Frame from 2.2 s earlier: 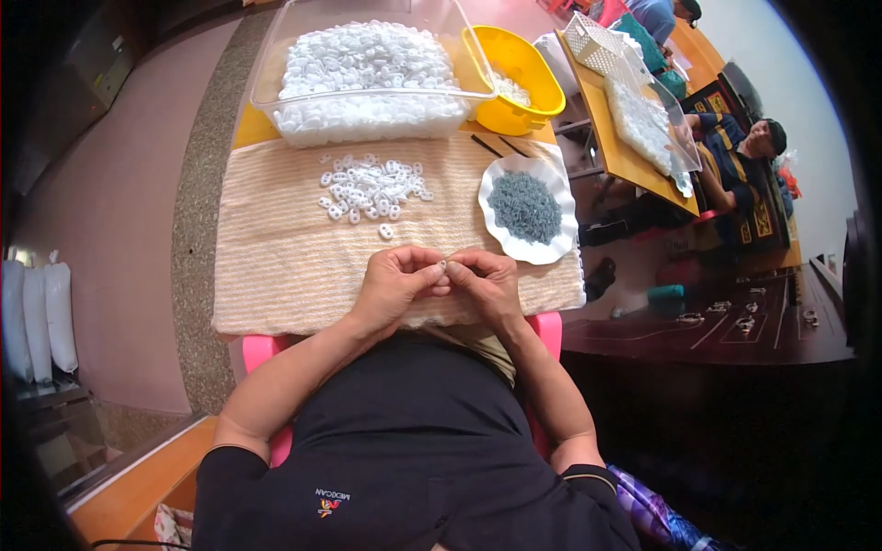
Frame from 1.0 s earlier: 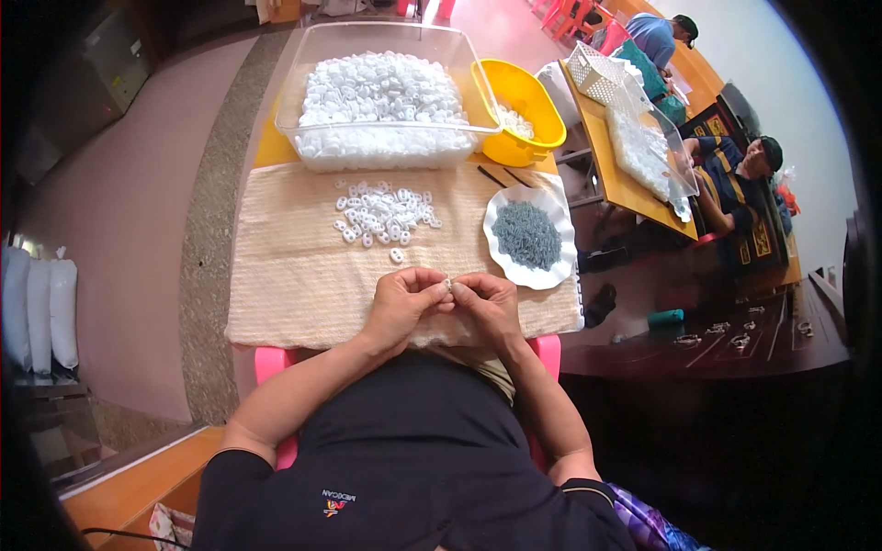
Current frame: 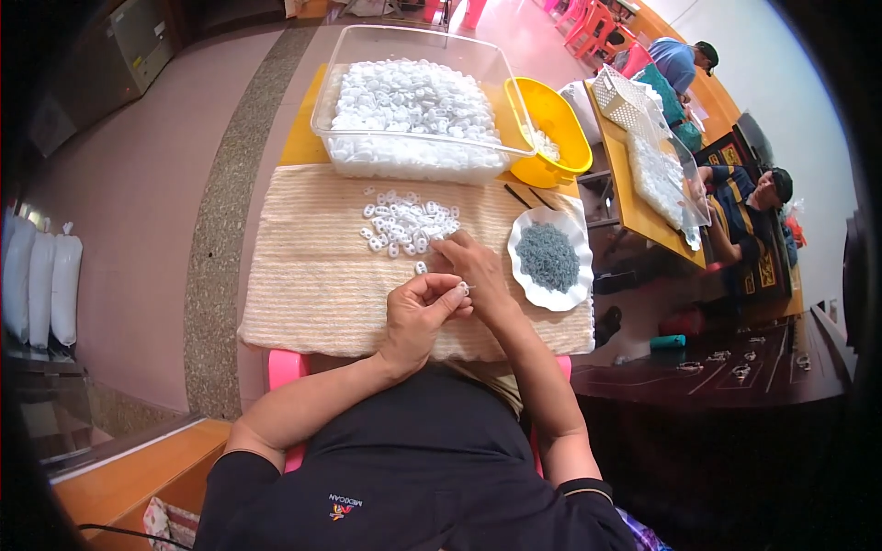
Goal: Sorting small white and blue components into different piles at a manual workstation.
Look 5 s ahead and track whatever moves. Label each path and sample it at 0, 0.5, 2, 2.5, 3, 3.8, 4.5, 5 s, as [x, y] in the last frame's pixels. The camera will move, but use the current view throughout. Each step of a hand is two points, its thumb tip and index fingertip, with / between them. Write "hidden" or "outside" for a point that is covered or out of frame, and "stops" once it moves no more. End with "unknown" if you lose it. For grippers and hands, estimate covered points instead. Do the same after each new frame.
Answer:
small white plastic oval piece: hidden [465, 262] [471, 280] [468, 281] [465, 285] [471, 292] stops
right hand: [444, 264]/[439, 247] [469, 261]/[465, 256] [474, 288]/[468, 268] [474, 289]/[467, 270] [469, 293]/[462, 274] [476, 298]/[466, 282] [475, 303]/[465, 289] [472, 299]/[459, 286]

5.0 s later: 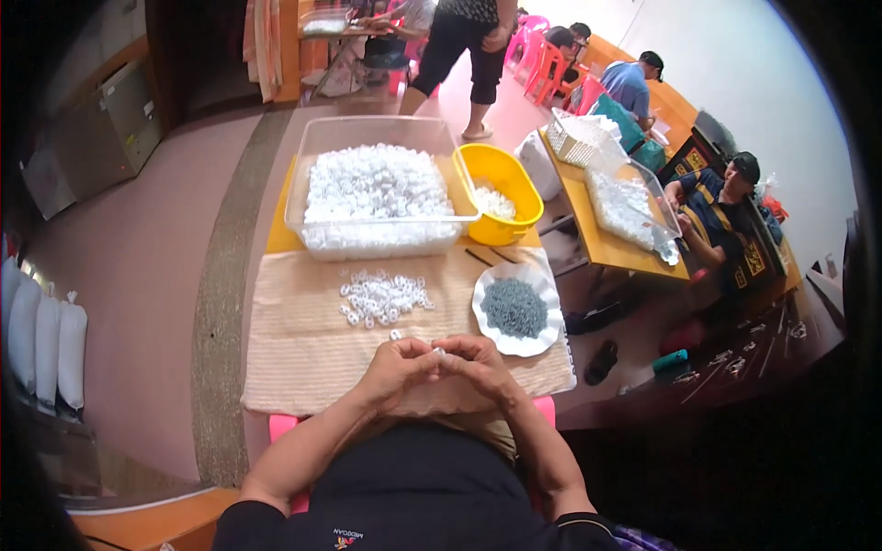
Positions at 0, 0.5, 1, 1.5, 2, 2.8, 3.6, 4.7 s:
small white plastic oval piece: [440, 353] [437, 352] [498, 281] hidden hidden hidden hidden hidden
small white plastic oval piece: [441, 351] [438, 350] [498, 280] hidden hidden hidden hidden hidden
left hand: [435, 356]/[435, 356] [432, 349]/[433, 352] [429, 347]/[430, 352] [442, 357]/[442, 359] [453, 374]/[453, 375] [421, 341]/[431, 341] [420, 344]/[426, 346] unknown
right hand: [444, 356]/[432, 347] [440, 357]/[429, 340] [498, 290]/[497, 276] [467, 276]/[467, 260] [441, 311]/[443, 307] [437, 349]/[437, 343] [447, 366]/[447, 354] [522, 362]/[526, 343]

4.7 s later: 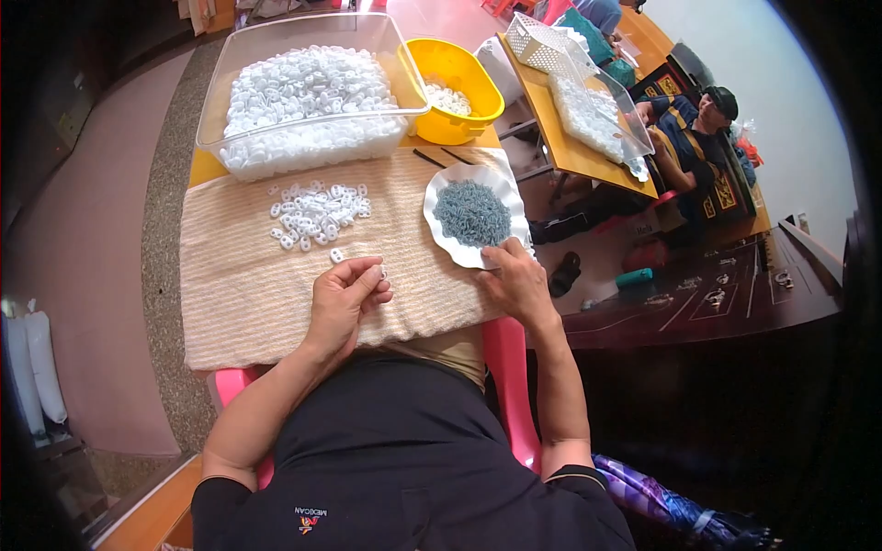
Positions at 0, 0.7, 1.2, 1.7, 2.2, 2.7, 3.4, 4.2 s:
small white plastic oval piece: hidden [382, 273] [387, 274] [395, 274] [399, 289] [401, 287] [405, 296] hidden
right hand: [486, 277]/[489, 255] [492, 272]/[492, 268] [430, 271]/[429, 272] [408, 275]/[406, 277] [407, 286]/[404, 289] [412, 284]/[407, 291] [416, 298]/[410, 296] [475, 251]/[476, 241]

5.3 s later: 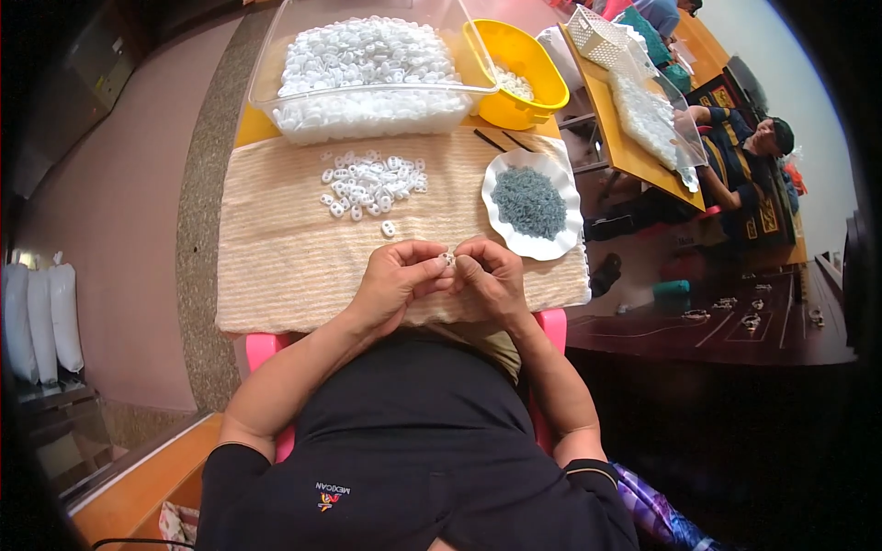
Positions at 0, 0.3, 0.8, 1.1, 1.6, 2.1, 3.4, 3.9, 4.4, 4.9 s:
small white plastic oval piece: [448, 258] [448, 258] [449, 260] [449, 260] [450, 261] [447, 263] [446, 265] [454, 260] [472, 285] [470, 278]
left hand: [439, 259]/[445, 252] [440, 260]/[444, 252] [442, 264]/[446, 254] [443, 263]/[447, 255] [442, 263]/[448, 255] [443, 267]/[447, 259] [445, 268]/[448, 262] [445, 266]/[450, 257] [463, 293]/[467, 284] [460, 288]/[464, 281]
right hand: [460, 259]/[457, 258] [460, 259]/[456, 258] [460, 261]/[457, 263] [461, 260]/[457, 262] [460, 261]/[458, 264] [456, 263]/[453, 265] [456, 264]/[454, 267] [465, 239]/[457, 238] [399, 245]/[394, 237] [398, 244]/[397, 231]

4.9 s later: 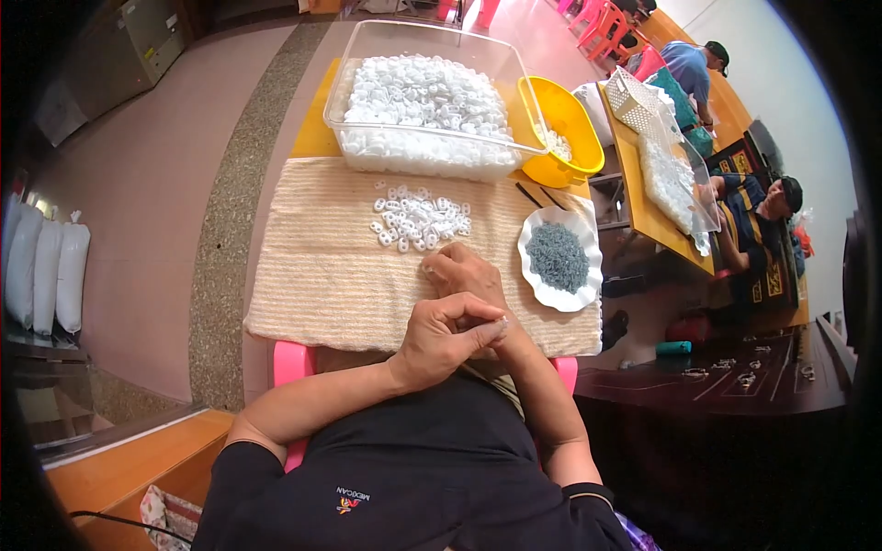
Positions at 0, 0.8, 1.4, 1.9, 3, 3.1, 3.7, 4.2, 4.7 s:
small white plastic oval piece: [504, 320] [486, 296] [466, 278] [470, 281] [473, 286] [473, 287] [480, 295] [481, 296] [478, 289]
small white plastic oval piece: hidden hidden hidden [482, 277] [481, 285] stops
left hand: [495, 327]/[499, 322] [479, 301]/[483, 291] [461, 282]/[462, 273] [462, 283]/[463, 277] [467, 288]/[470, 282] [467, 288]/[470, 282] [473, 296]/[475, 292] stops
right hand: [437, 279]/[437, 267] [474, 286]/[469, 272] [484, 287]/[478, 264] [485, 285]/[478, 270] [482, 293]/[473, 276] [482, 293]/[473, 276] [486, 301]/[477, 286] [486, 303]/[477, 290] [484, 296]/[475, 282]

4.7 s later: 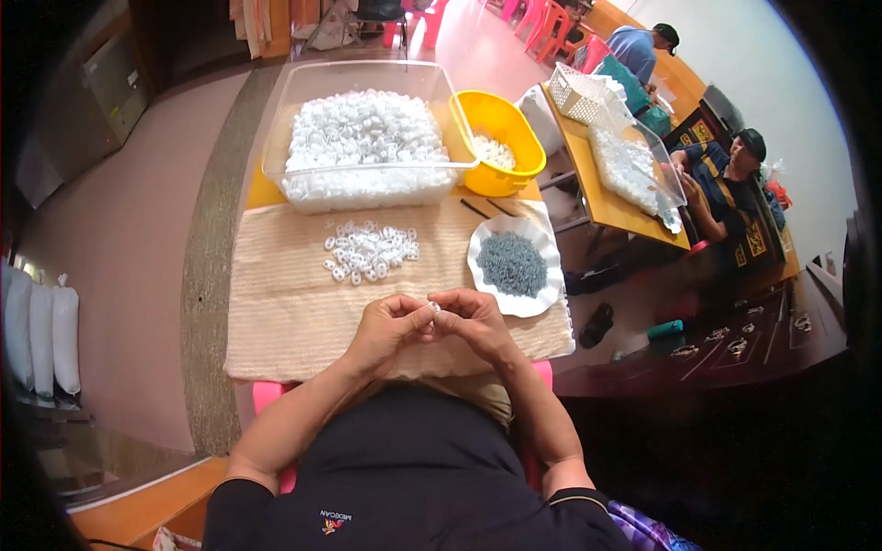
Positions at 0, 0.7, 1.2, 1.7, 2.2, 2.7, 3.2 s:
small white plastic oval piece: [433, 309] [496, 160] hidden hidden hidden hidden hidden
small white plastic oval piece: [434, 307] [496, 160] hidden hidden hidden hidden hidden
right hand: [439, 314]/[429, 302] [498, 176]/[502, 163] [409, 269]/[408, 256] [416, 267]/[416, 262] stops

